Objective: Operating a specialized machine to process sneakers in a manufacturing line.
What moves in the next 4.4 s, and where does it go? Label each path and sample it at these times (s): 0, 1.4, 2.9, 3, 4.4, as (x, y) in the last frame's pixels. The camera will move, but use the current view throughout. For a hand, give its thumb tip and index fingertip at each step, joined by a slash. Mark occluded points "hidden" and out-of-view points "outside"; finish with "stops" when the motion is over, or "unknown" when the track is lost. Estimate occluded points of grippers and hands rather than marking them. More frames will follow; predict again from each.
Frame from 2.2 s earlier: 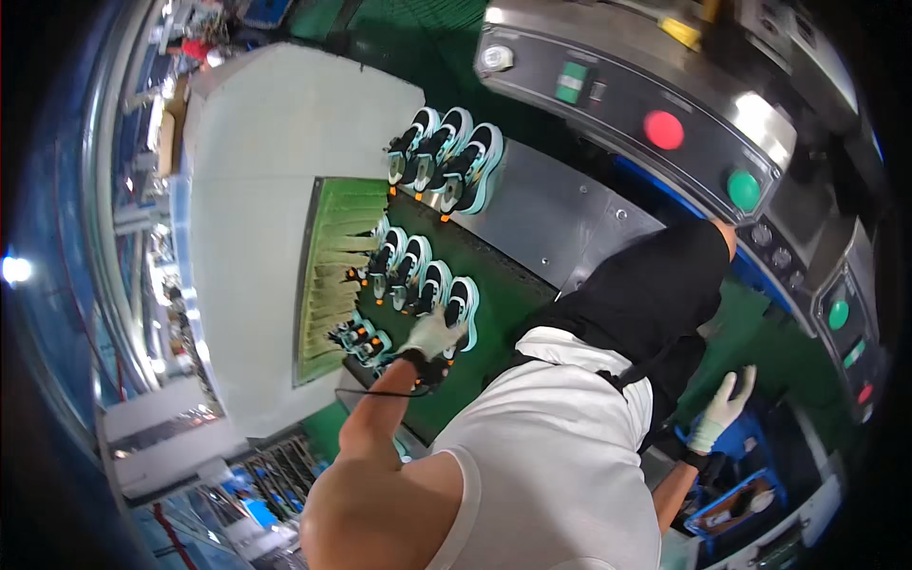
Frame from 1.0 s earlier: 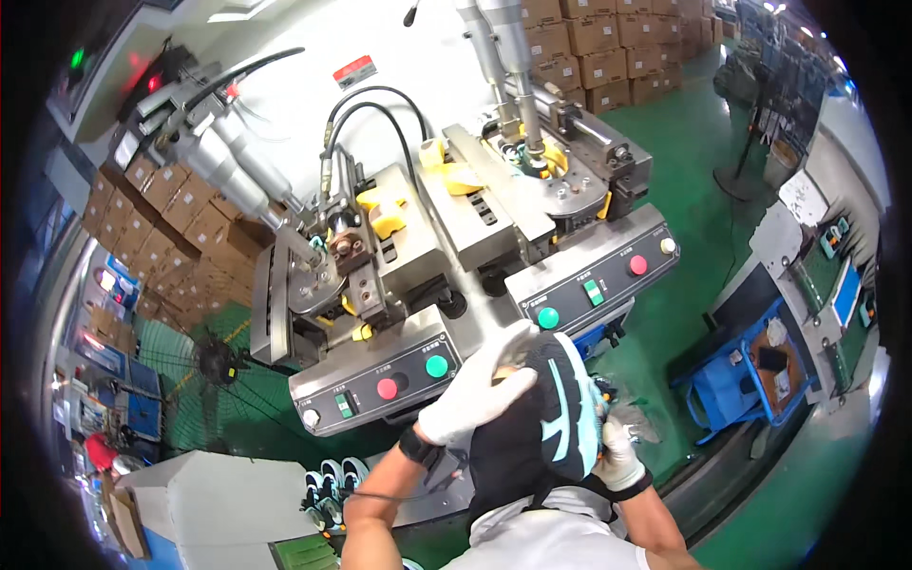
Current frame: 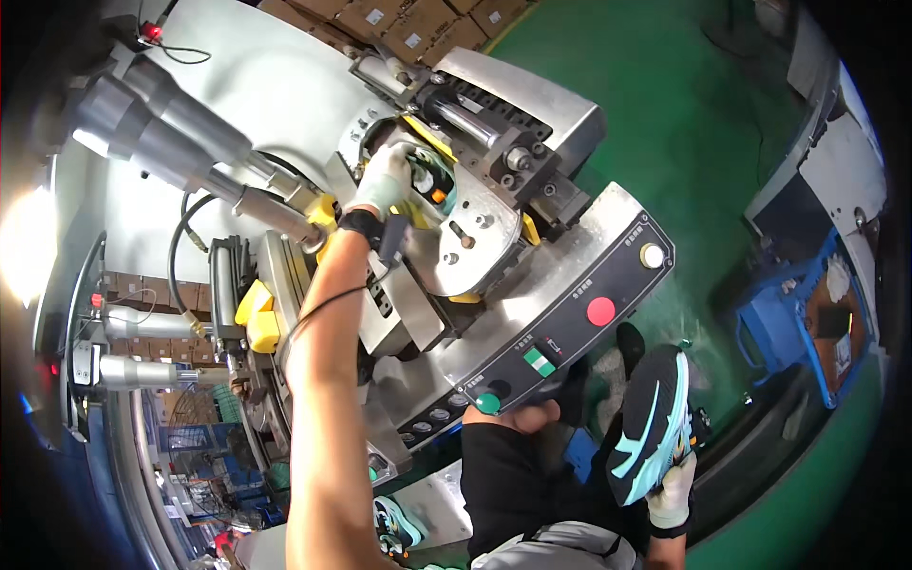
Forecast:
black and mint sneaker: (651, 425) (360, 220) hidden hidden hidden
black and mint sneaker: (430, 178) (430, 512) outside outside hidden
left hand: (404, 162)/(413, 148) (468, 513)/(467, 492) outside outside/(622, 566) outside/(393, 556)
right hand: (671, 465)/(664, 430) (416, 306)/(405, 255) outside outside (417, 533)/(435, 521)

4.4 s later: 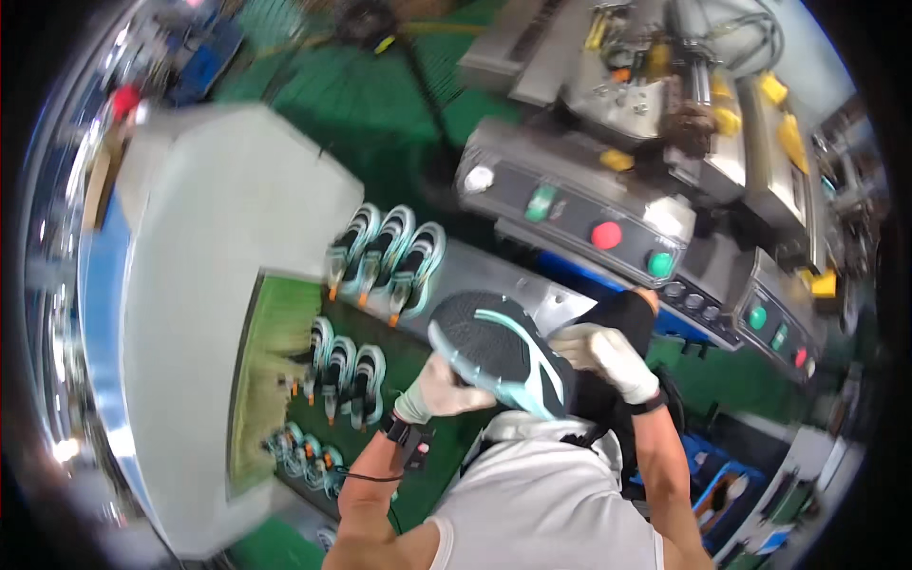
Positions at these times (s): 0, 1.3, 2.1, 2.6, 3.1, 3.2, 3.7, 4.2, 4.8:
black and mint sneaker: (499, 356) (719, 303) (628, 82) (632, 68) (632, 68) (632, 68) hidden hidden hidden
black and mint sneaker: hidden (609, 69) (460, 297) (465, 298) (670, 353) (732, 398) (794, 519) stops
left hand: (487, 392)/(487, 338) (593, 69)/(571, 32) (464, 335)/(449, 305) (454, 326)/(443, 289) (629, 373)/(642, 329) (681, 421)/(703, 379) (668, 443)/(691, 429) (632, 398)/(648, 385) (636, 392)/(651, 384)
right hand: (589, 348)/(568, 341) (694, 362)/(703, 320) (616, 83)/(618, 86) (602, 275)/(635, 237) (578, 416)/(642, 374) (630, 422)/(697, 415) (788, 507)/(782, 520) (735, 512)/(737, 525) (436, 544)/(430, 556)

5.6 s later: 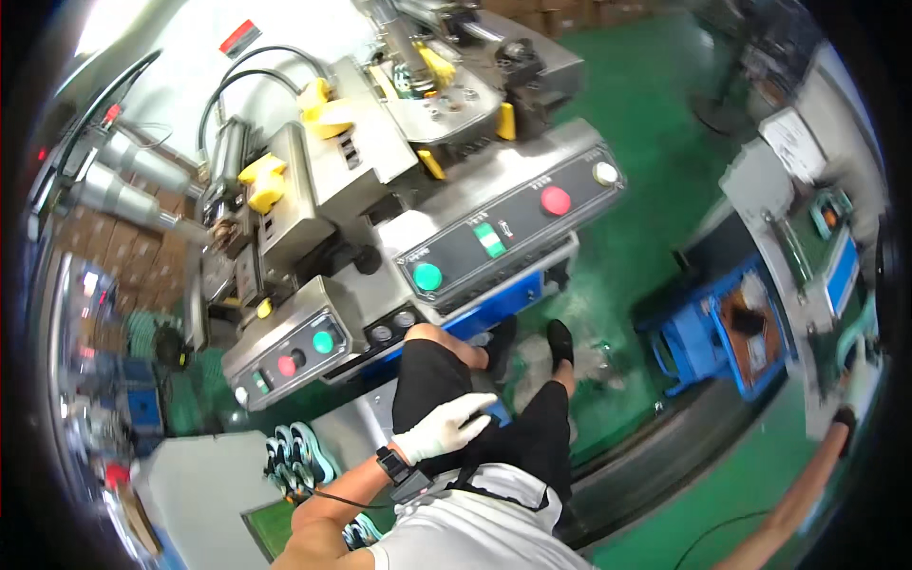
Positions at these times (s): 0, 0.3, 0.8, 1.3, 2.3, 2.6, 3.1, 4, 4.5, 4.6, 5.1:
black and mint sneaker: (415, 78) (415, 78) (415, 78) (415, 78) (415, 78) (415, 78) (415, 78) (403, 136) (412, 408) stops
black and mint sneaker: hidden hidden hidden outside (366, 448) (385, 395) (529, 355) (556, 224) (436, 106) (438, 113) (383, 96)
left hand: (486, 422)/(494, 398) (481, 416)/(482, 396) (413, 433)/(409, 416) outside (316, 443)/(330, 438) (351, 380)/(354, 372) (411, 153)/(413, 124) (361, 168)/(369, 136) (406, 431)/(414, 409) (405, 427)/(411, 404) (409, 418)/(413, 396)

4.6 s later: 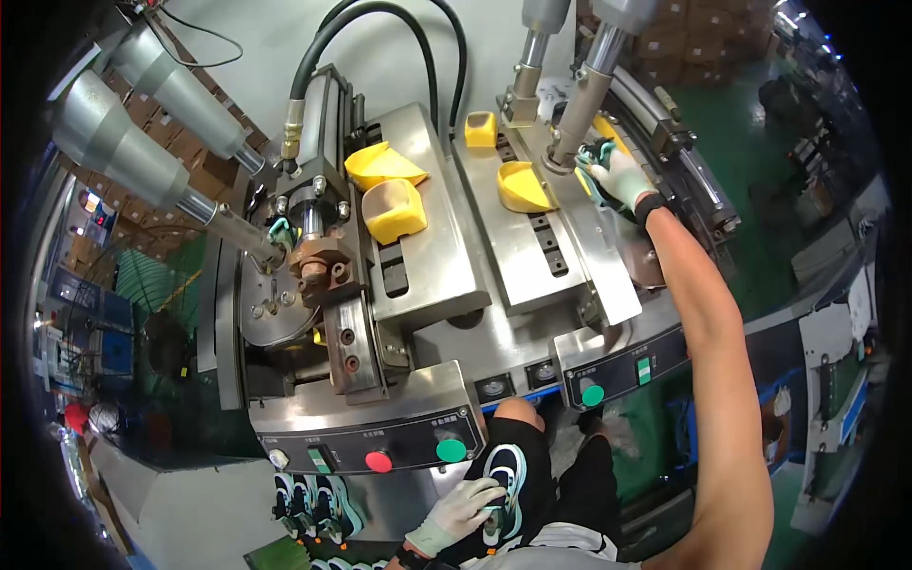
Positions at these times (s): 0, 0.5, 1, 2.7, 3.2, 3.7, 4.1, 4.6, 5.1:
black and mint sneaker: (502, 493) (505, 493) (657, 504) hidden hidden hidden hidden hidden hidden
black and mint sneaker: (281, 232) (281, 232) (281, 232) (281, 232) (281, 232) (326, 260) (298, 463) (372, 505) (369, 506)
black and mint sneaker: (600, 168) (626, 151) stops
left hand: (489, 510)/(503, 490) (495, 502)/(508, 483) (648, 522)/(675, 505) (401, 563)/(379, 538) (335, 327)/(316, 279) (320, 241)/(300, 231) (307, 473)/(283, 448) (406, 516)/(379, 504) (409, 504)/(382, 498)
right hand: (590, 167)/(603, 162) (559, 416)/(575, 370) (602, 537)/(670, 488) (469, 510)/(456, 495) (547, 474)/(520, 448) (589, 518)/(585, 461) (480, 438)/(486, 382) (359, 229)/(363, 221) (309, 333)/(312, 291)

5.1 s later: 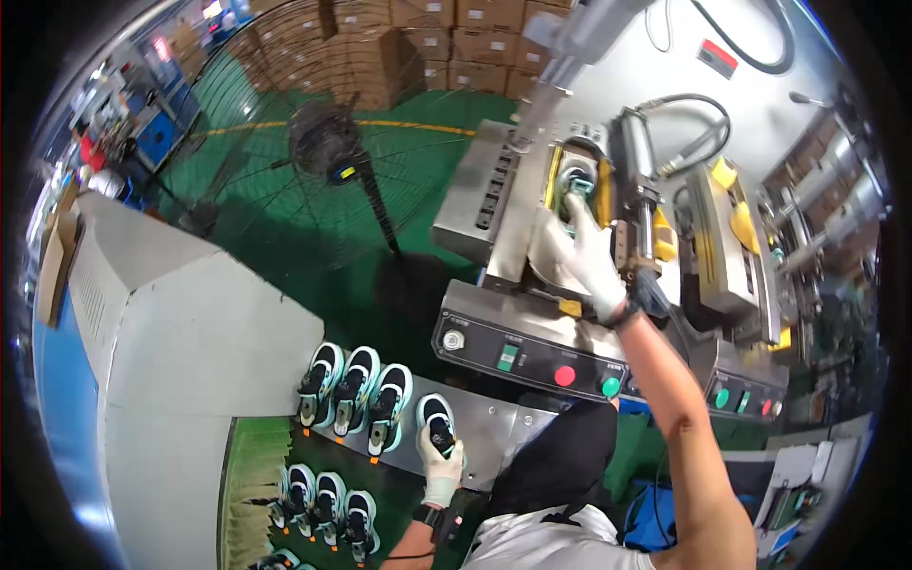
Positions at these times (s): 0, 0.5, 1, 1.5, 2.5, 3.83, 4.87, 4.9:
black and mint sneaker: (436, 426) (508, 454) (671, 513) (784, 528) hidden hidden hidden hidden
black and mint sneaker: (789, 264) (789, 264) hidden hidden hidden hidden (713, 258) (713, 263)
black and mint sneaker: hidden hidden hidden hidden (294, 568) (642, 496) (711, 491) (709, 491)
left hand: (462, 443)/(434, 424) (493, 421)/(497, 418) (688, 466)/(676, 472) (653, 504)/(673, 495) (279, 555)/(279, 554) (558, 428)/(563, 416) (732, 261)/(740, 252) (738, 263)/(745, 255)
right hand: (563, 235)/(580, 207) (564, 452)/(586, 404) (648, 530)/(659, 499) (780, 521)/(782, 524) (655, 437)/(662, 417) (585, 490)/(599, 451) (684, 517)/(668, 500) (684, 519)/(666, 501)

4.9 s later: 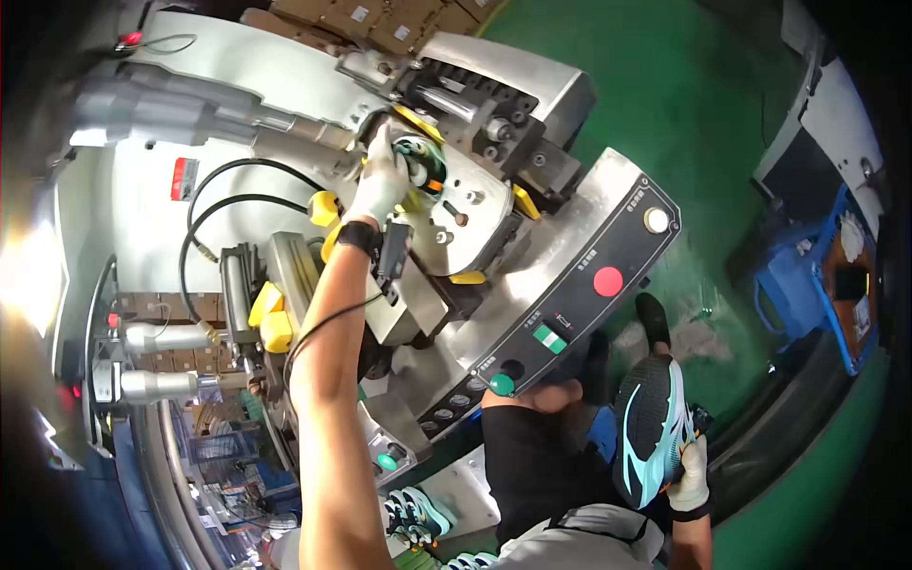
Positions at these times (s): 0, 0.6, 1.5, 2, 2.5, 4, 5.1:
black and mint sneaker: (420, 165) (344, 269) (490, 480) (489, 482) (798, 449) hidden hidden
black and mint sneaker: (653, 430) (603, 374) (373, 191) (337, 232) (337, 232) hidden hidden
left hand: (394, 159)/(390, 136) (297, 296)/(287, 274) (487, 488)/(477, 470) (477, 479)/(474, 469) outside (530, 470)/(531, 459) (433, 555)/(432, 550)
right hand: (687, 447)/(673, 412) (656, 386)/(656, 353) (400, 205)/(401, 162) (506, 441)/(495, 386) (751, 498)/(801, 471) unknown

